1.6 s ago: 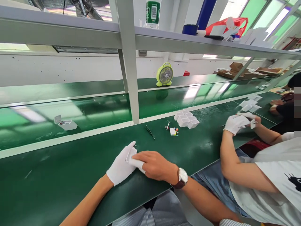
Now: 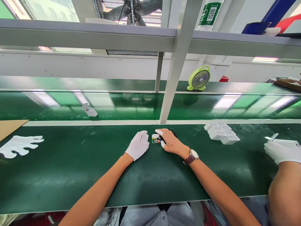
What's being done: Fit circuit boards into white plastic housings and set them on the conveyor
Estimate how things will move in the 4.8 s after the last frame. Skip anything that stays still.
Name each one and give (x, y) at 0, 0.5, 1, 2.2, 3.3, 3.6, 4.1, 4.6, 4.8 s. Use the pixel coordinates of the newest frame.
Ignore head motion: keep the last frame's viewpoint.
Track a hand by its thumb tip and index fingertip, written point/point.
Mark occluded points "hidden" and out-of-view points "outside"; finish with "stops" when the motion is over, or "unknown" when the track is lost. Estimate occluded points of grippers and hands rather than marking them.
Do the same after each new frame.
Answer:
white plastic housing: (144, 139) (146, 142) (145, 141) (147, 144) (147, 143) stops
circuit board with wired plug cap: (156, 139) (154, 138) (157, 134) (150, 138) (152, 138) (152, 138) (151, 138) hidden hidden
left hand: (146, 142)/(147, 132) (147, 145)/(149, 136) (150, 145)/(147, 134) (150, 144)/(149, 134) (151, 142)/(151, 134) (150, 141)/(151, 133) (150, 143)/(151, 133) (157, 146)/(154, 148) (156, 146)/(153, 146)
right hand: (163, 142)/(155, 132) (157, 146)/(153, 136) (161, 142)/(157, 132) (158, 148)/(156, 135) (158, 148)/(154, 136) (159, 147)/(154, 137) (157, 148)/(153, 137) (159, 145)/(155, 135) (158, 147)/(153, 138)

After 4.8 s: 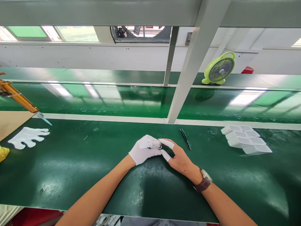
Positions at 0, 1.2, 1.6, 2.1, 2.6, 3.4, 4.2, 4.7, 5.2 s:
left hand: (163, 151)/(158, 150) (151, 149)/(152, 140) (154, 144)/(154, 140) (155, 145)/(155, 140) (154, 150)/(155, 143) (153, 148)/(154, 142) (154, 152)/(155, 135) (155, 148)/(154, 132) (154, 148)/(154, 132)
right hand: (164, 152)/(159, 141) (161, 155)/(153, 148) (162, 153)/(155, 147) (162, 152)/(155, 146) (161, 153)/(152, 145) (161, 154)/(153, 146) (161, 155)/(153, 146) (163, 151)/(159, 140) (163, 151)/(156, 143)

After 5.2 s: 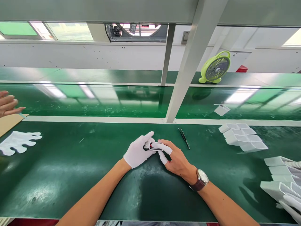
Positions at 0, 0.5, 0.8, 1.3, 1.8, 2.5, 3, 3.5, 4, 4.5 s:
white plastic housing: (156, 147) (156, 147) (155, 146) (155, 143) (156, 145) (152, 141) (135, 127) (142, 133) (157, 148) (157, 149)
left hand: (153, 149)/(153, 133) (153, 150)/(151, 131) (156, 150)/(151, 130) (156, 148)/(149, 129) (154, 149)/(152, 131) (151, 141)/(146, 129) (131, 125)/(133, 124) (141, 131)/(140, 129) (154, 151)/(155, 141) (154, 145)/(153, 133)
right hand: (162, 152)/(154, 144) (161, 153)/(152, 145) (161, 152)/(153, 145) (160, 151)/(158, 138) (161, 152)/(154, 145) (162, 150)/(157, 139) (161, 155)/(155, 144) (162, 153)/(158, 142) (161, 153)/(154, 146) (161, 154)/(155, 148)

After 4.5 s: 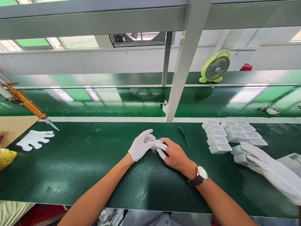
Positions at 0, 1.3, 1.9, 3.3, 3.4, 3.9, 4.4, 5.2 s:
white plastic housing: (157, 145) (153, 139) (148, 135) (152, 139) (152, 140) (151, 140) (154, 139) (134, 115)
left hand: (154, 142)/(153, 131) (151, 145)/(153, 138) (151, 148)/(153, 136) (153, 145)/(153, 138) (153, 145)/(153, 138) (153, 145)/(156, 140) (154, 149)/(153, 143) (136, 116)/(132, 113)
right hand: (160, 149)/(154, 144) (160, 151)/(153, 144) (160, 150)/(152, 143) (158, 149)/(162, 133) (159, 149)/(161, 134) (160, 146)/(160, 138) (160, 149)/(157, 139) (160, 150)/(154, 143)

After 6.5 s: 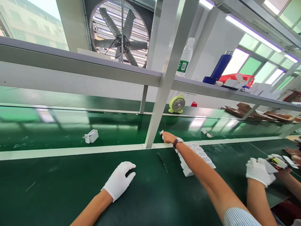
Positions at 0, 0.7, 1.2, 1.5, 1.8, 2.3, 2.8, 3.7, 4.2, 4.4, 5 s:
circuit board with wired plug cap: (163, 135) (144, 181) (147, 177) (147, 177) (147, 177) (142, 181) (142, 183) (139, 179) stops
white plastic housing: (188, 171) (188, 171) (191, 168) (161, 174) (126, 164) (124, 171) (125, 174) (129, 179) (131, 181) stops
left hand: (132, 172)/(136, 168) (130, 169)/(133, 165) (129, 164)/(130, 162) (146, 190)/(145, 159) (134, 174)/(133, 163) (131, 179)/(127, 163) (131, 180)/(129, 165) (132, 181)/(132, 168) (131, 181)/(133, 169) stops
right hand: (161, 140)/(162, 136) (148, 184)/(144, 181) (197, 176)/(190, 169) (170, 186)/(159, 177) (146, 178)/(137, 169) (145, 186)/(143, 178) (151, 186)/(140, 174) (147, 187)/(144, 172) (145, 185)/(141, 171) stops

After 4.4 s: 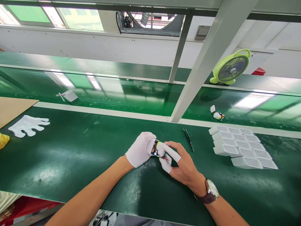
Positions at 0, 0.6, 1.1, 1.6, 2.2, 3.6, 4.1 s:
left hand: (152, 147)/(155, 139) (152, 147)/(155, 140) (153, 147)/(155, 138) (154, 147)/(156, 138) (154, 146)/(156, 138) (157, 148)/(161, 143) (160, 154)/(162, 149)

